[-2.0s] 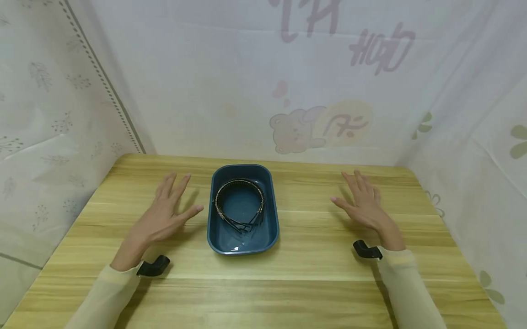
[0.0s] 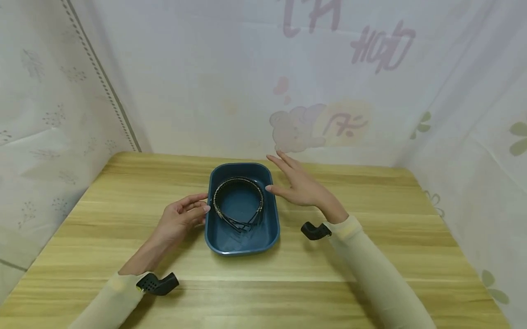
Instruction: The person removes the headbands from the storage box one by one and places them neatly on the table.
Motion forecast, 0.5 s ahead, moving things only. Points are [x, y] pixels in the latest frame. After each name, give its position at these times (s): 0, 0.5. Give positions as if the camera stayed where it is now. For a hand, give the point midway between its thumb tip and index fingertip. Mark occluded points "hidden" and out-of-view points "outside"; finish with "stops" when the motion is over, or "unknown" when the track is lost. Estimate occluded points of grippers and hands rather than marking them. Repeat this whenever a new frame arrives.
right hand: [262, 171] [242, 171]

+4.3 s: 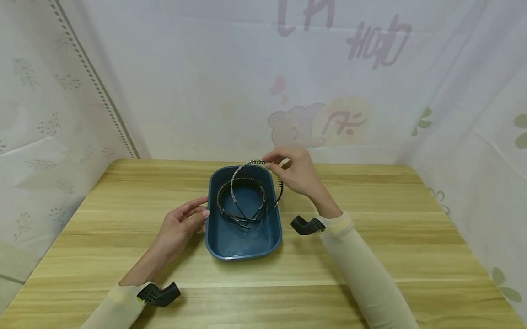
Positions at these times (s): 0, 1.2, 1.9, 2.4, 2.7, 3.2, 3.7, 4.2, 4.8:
black toothed headband with rhinestones: [257, 188] [292, 166] [301, 175] [301, 180] stops
right hand: [258, 163] [301, 150] [312, 164] [311, 172] [311, 173] [310, 167] [299, 160] [282, 159] [258, 164]

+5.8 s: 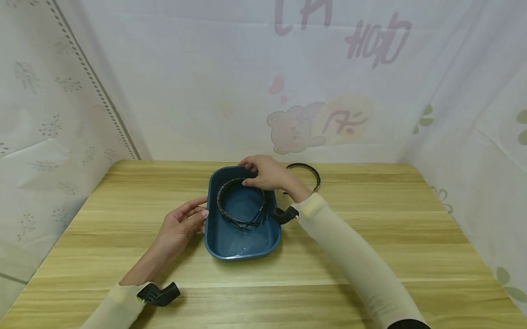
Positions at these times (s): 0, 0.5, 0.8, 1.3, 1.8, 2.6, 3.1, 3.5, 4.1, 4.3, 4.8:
plain black toothed headband: [243, 202] [243, 202] [242, 202] [242, 199] [247, 191] [256, 175] [277, 164] [299, 156] [324, 156] [330, 159] [339, 166]
right hand: [233, 175] [232, 181] [233, 182] [233, 178] [242, 167] [261, 153] [287, 145] [310, 142] [335, 148] [342, 152] [352, 163]

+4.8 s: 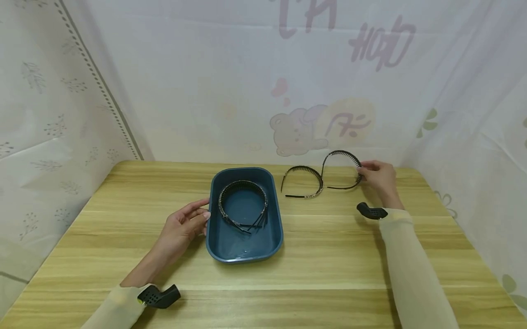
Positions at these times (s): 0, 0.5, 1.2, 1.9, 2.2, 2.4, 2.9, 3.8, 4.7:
plain black toothed headband: [342, 169] [346, 177] stops
right hand: [354, 166] [358, 174] [356, 176] [351, 163] [346, 160] [340, 160] [324, 159] [289, 160] [251, 169]

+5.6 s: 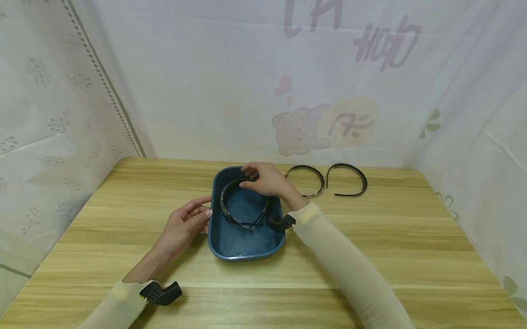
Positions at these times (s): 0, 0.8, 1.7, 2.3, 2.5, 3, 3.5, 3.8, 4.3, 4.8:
black toothed headband with rhinestone clusters: [245, 203] [245, 205] [244, 199] [249, 191] [253, 188] [268, 179] [292, 169] [307, 166] [331, 163] [351, 165]
right hand: [233, 178] [235, 182] [236, 174] [249, 165] [255, 163] [275, 158] [304, 152] [320, 151] [345, 152] [367, 157]

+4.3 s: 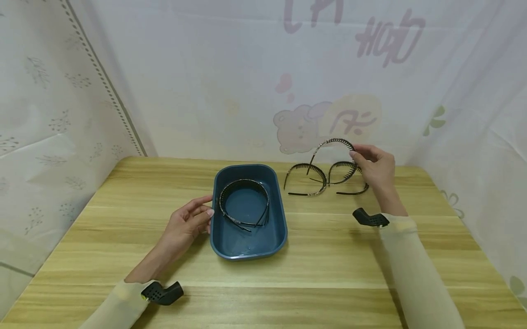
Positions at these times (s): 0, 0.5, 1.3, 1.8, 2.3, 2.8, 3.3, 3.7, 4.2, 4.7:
black toothed headband with rhinestone clusters: [333, 162] [353, 163] [382, 177] [392, 179] [398, 182] stops
right hand: [347, 150] [369, 155] [397, 175] [408, 179] [414, 184] [410, 177] [400, 172] [392, 169] [378, 165] [363, 165]

